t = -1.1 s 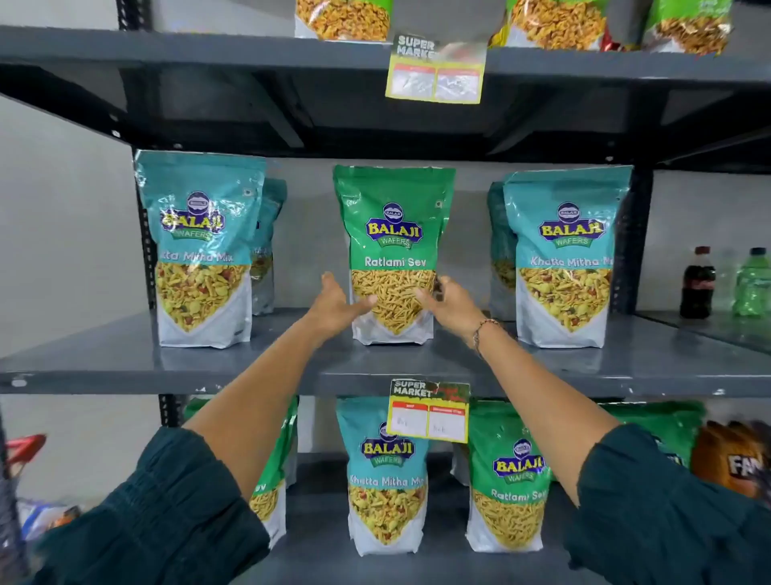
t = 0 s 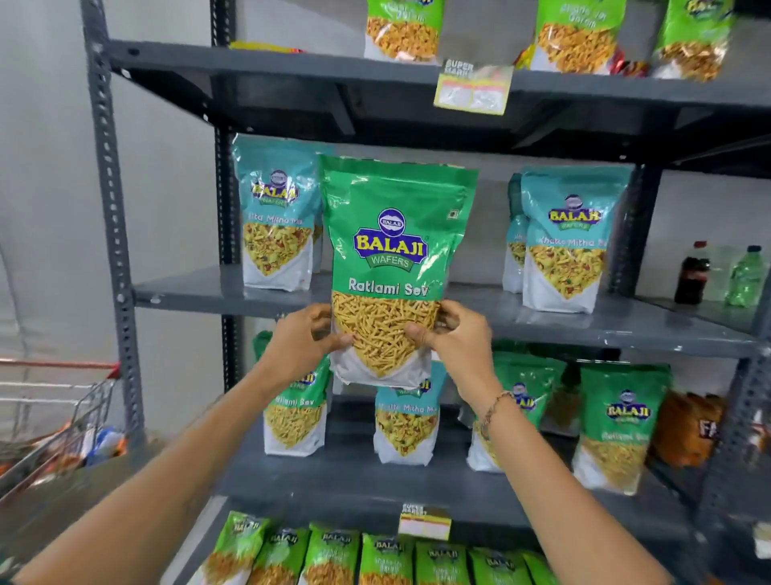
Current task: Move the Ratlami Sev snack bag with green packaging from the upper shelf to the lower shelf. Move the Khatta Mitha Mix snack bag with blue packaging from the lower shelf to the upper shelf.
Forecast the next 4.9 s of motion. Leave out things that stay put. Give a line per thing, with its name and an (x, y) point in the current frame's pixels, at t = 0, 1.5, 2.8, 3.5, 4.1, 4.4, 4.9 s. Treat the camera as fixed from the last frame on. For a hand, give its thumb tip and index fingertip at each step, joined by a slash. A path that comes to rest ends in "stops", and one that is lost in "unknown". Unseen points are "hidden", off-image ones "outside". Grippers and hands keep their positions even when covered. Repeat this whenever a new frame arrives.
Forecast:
green Ratlami Sev snack bag: (389, 270) (336, 410) stops
blue Khatta Mitha Mix snack bag: (408, 413) (408, 413) (444, 422) (486, 403) (445, 234) (437, 201) (427, 224)
left hand: (356, 341)/(346, 314) (313, 453)/(293, 438) (404, 454)/(406, 447) (435, 469)/(426, 442) (399, 305)/(396, 283) (398, 263)/(393, 246) (398, 270)/(393, 256)
right hand: (403, 327)/(417, 305) (350, 459)/(360, 436) (439, 469)/(458, 467) (489, 483)/(509, 471) (455, 306)/(473, 297) (446, 262)/(464, 252) (434, 269)/(447, 260)

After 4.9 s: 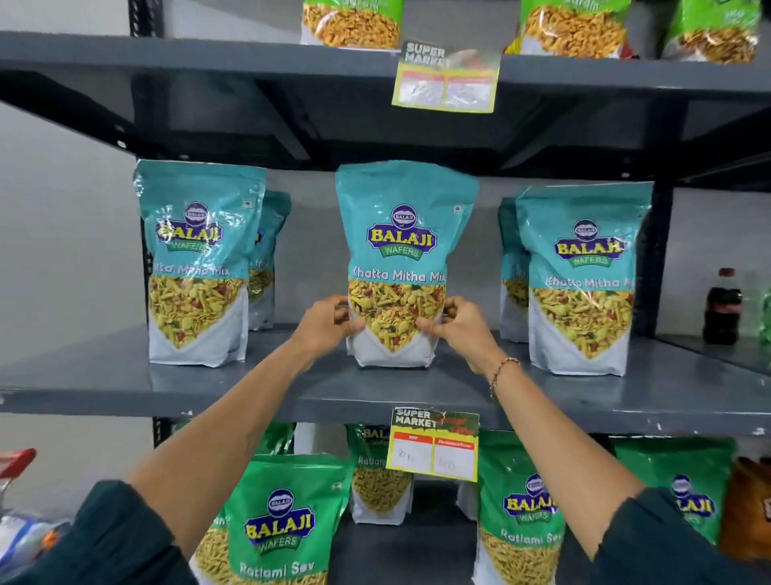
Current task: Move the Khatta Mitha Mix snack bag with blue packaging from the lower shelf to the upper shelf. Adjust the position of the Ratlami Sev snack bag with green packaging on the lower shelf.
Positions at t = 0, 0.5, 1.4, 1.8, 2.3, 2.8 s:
green Ratlami Sev snack bag: (283, 537) (283, 537) (283, 537) (283, 537) (285, 524) (377, 498)
blue Khatta Mitha Mix snack bag: (400, 263) (397, 270) (400, 283) stops
left hand: (363, 327)/(358, 307) (363, 328)/(368, 317) (348, 328)/(357, 334) (266, 529)/(269, 528) outside/(230, 581) (359, 579)/(332, 553)
right hand: (411, 323)/(430, 310) (410, 325)/(428, 311) (412, 327)/(410, 326) (313, 581)/(310, 584) outside (397, 583)/(403, 559)

